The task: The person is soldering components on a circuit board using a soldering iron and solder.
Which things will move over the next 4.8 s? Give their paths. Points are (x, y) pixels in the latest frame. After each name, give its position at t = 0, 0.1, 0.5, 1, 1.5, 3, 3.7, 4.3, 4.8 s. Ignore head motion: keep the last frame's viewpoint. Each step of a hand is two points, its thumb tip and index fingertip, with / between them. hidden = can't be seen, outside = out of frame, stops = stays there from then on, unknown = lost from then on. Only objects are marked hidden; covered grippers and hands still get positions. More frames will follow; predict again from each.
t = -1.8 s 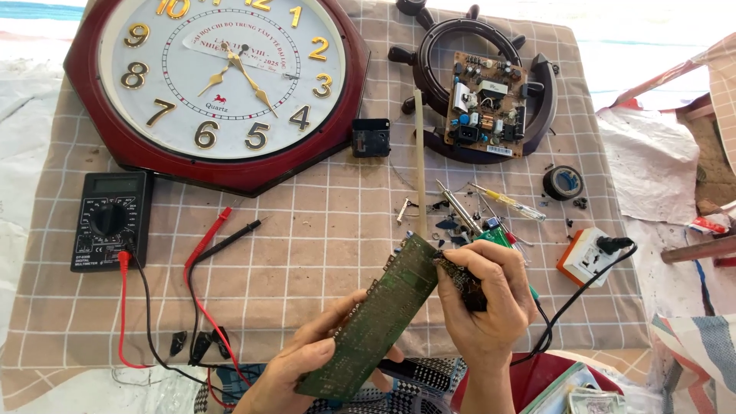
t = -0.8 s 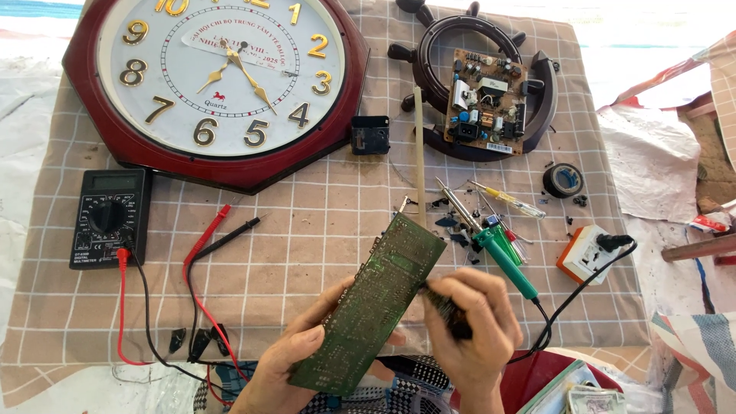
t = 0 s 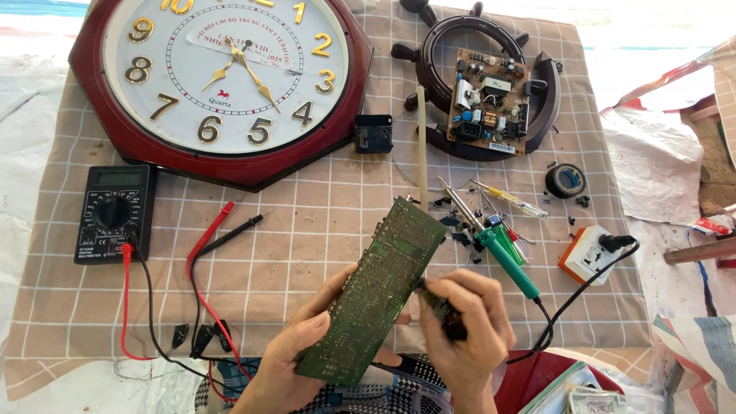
long green and brown circuit board: (373, 293) (373, 290) (377, 285) (378, 280) (376, 278) (373, 258) (387, 262) (384, 265) (387, 270)
dark crumpled cleaning rag: (444, 313) (438, 322) (436, 319) (429, 317) (422, 325) (423, 340) (395, 326) (402, 332) (410, 296)
left hand: (329, 310)/(375, 266) (330, 306)/(363, 264) (337, 304)/(372, 259) (339, 298)/(367, 256) (335, 301)/(364, 254) (342, 287)/(359, 237) (356, 290)/(375, 242) (355, 293)/(376, 245) (359, 294)/(379, 249)
right hand: (421, 293)/(435, 286) (413, 302)/(426, 292) (411, 298)/(428, 288) (407, 296)/(421, 286) (402, 304)/(411, 296) (396, 318)/(408, 309) (378, 305)/(384, 297) (386, 312)/(389, 302) (390, 270)/(396, 265)

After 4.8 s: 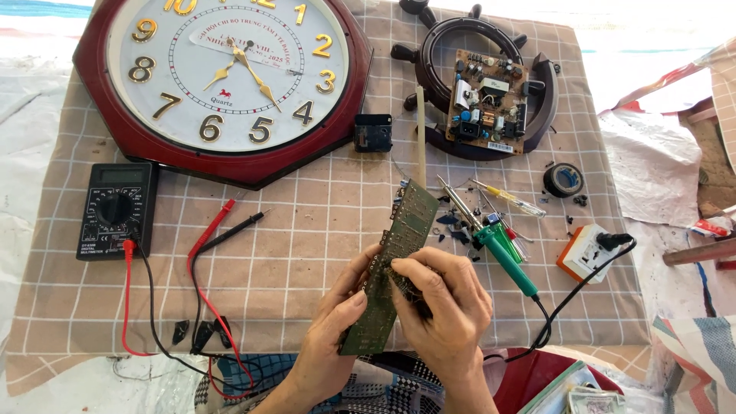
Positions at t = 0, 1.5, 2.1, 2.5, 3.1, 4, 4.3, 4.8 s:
long green and brown circuit board: (389, 267) (391, 295) (390, 292) (389, 287) (395, 279) (399, 278) (405, 284) (406, 285)
dark crumpled cleaning rag: (412, 292) (445, 278) (447, 287) (465, 289) (428, 296) (434, 304) (446, 301) (456, 307)
left hand: (361, 290)/(380, 246) (360, 317)/(386, 275) (363, 314)/(385, 270) (357, 311)/(385, 268) (352, 281)/(392, 253) (350, 276)/(395, 253) (352, 280)/(402, 260) (370, 285)/(405, 258)
right hand: (391, 267)/(398, 261) (421, 254)/(434, 248) (424, 266)/(437, 255) (435, 266)/(456, 259) (424, 275)/(410, 267) (408, 295)/(397, 290) (429, 278)/(429, 273) (431, 286)/(442, 278)

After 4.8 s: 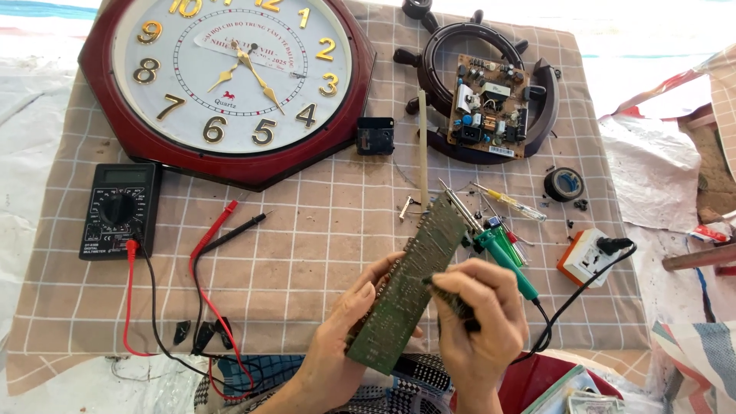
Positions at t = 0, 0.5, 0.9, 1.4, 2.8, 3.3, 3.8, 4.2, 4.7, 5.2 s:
long green and brown circuit board: (407, 283) (398, 274) (399, 274) (398, 273) (384, 246) (372, 241) (364, 235) (360, 236) (373, 247) (374, 251)
dark crumpled cleaning rag: (457, 305) (435, 329) (417, 323) (430, 320) (385, 339) (420, 344) (407, 348) (425, 336) (418, 325) (420, 321)
left hand: (371, 282)/(406, 257) (363, 277)/(395, 248) (365, 277)/(399, 249) (363, 274)/(393, 245) (347, 255)/(382, 228) (330, 247)/(363, 221) (334, 255)/(351, 216) (331, 256)/(344, 217) (343, 269)/(361, 226) (344, 272)/(363, 228)
right hand: (431, 284)/(442, 276) (409, 313)/(418, 300) (404, 305)/(390, 305) (403, 305)/(413, 290) (379, 323)/(372, 316) (396, 329)/(407, 316) (394, 330)/(393, 321) (405, 324)/(413, 309) (400, 304)/(404, 295) (399, 304)/(407, 292)

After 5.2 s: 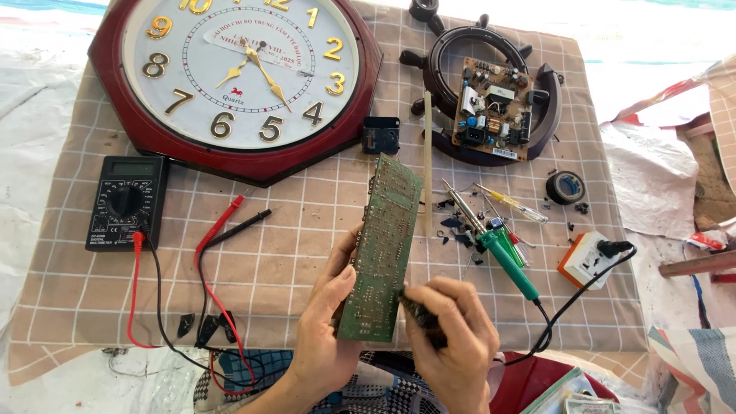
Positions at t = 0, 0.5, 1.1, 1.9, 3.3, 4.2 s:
long green and brown circuit board: (381, 248) (382, 251) (387, 252) (381, 250) (386, 277) (387, 288)
dark crumpled cleaning rag: (424, 319) (434, 314) (428, 310) (457, 310) (451, 266) (461, 262)
left hand: (351, 268)/(369, 226) (351, 274)/(367, 231) (362, 272)/(377, 228) (350, 265)/(369, 225) (355, 286)/(379, 251) (355, 298)/(381, 264)
right hand: (404, 302)/(412, 290) (412, 295)/(421, 285) (415, 297)/(403, 290) (446, 295)/(452, 283) (430, 253)/(438, 241) (445, 248)/(453, 239)

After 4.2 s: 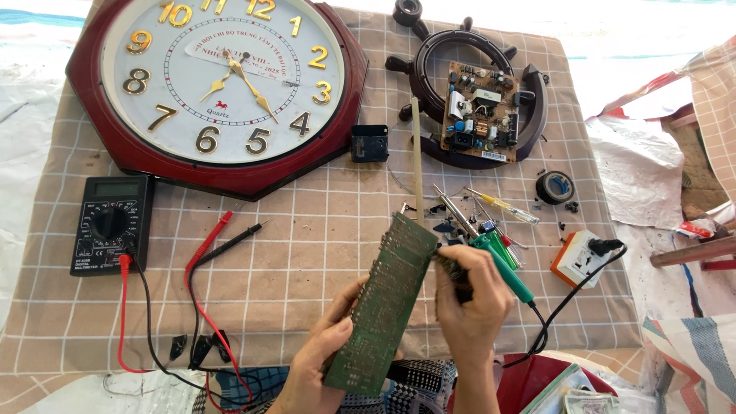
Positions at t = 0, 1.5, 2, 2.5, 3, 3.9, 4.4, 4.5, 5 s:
long green and brown circuit board: (382, 305) (393, 324) (393, 321) (392, 320) (389, 317) (384, 313) (380, 300) (380, 298) (383, 295)
dark crumpled cleaning rag: (455, 275) (463, 266) (461, 269) (463, 271) (461, 272) (461, 284) (442, 309) (440, 312) (439, 316)
left hand: (350, 318)/(375, 280) (370, 334)/(396, 296) (368, 333)/(391, 292) (367, 334)/(390, 292) (364, 331)/(386, 290) (350, 327)/(376, 284) (344, 316)/(368, 274) (345, 315)/(369, 273) (349, 315)/(371, 269)
right hand: (439, 261)/(447, 252) (447, 251)/(450, 238) (444, 255)/(449, 242) (444, 257)/(453, 243) (444, 257)/(447, 244) (441, 270)/(449, 257) (423, 297)/(429, 280) stops

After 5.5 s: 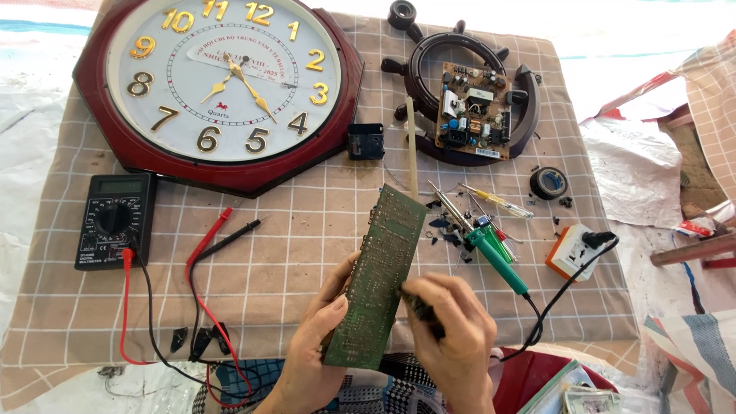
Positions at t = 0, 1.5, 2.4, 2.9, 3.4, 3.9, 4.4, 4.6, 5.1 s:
long green and brown circuit board: (375, 278) (358, 258) (391, 285) (383, 296) (342, 271) (334, 223) (336, 226) stops
dark crumpled cleaning rag: (423, 312) (393, 337) (435, 259) (443, 263) (427, 269) (424, 267) (416, 270) (423, 271) (530, 199)
left hand: (343, 295)/(364, 256) (328, 274)/(342, 244) (372, 296)/(389, 270) (359, 299)/(382, 276) (314, 279)/(331, 252) (340, 256)/(318, 207) (371, 267)/(348, 222) (373, 277)/(349, 227) (368, 282)/(354, 227)
right hand: (406, 297)/(409, 283) (372, 332)/(374, 317) (416, 253)/(423, 236) (432, 249)/(438, 237) (417, 254)/(422, 243) (413, 253)/(418, 242) (403, 256)/(408, 243) (410, 260)/(412, 247) (516, 191)/(524, 175)

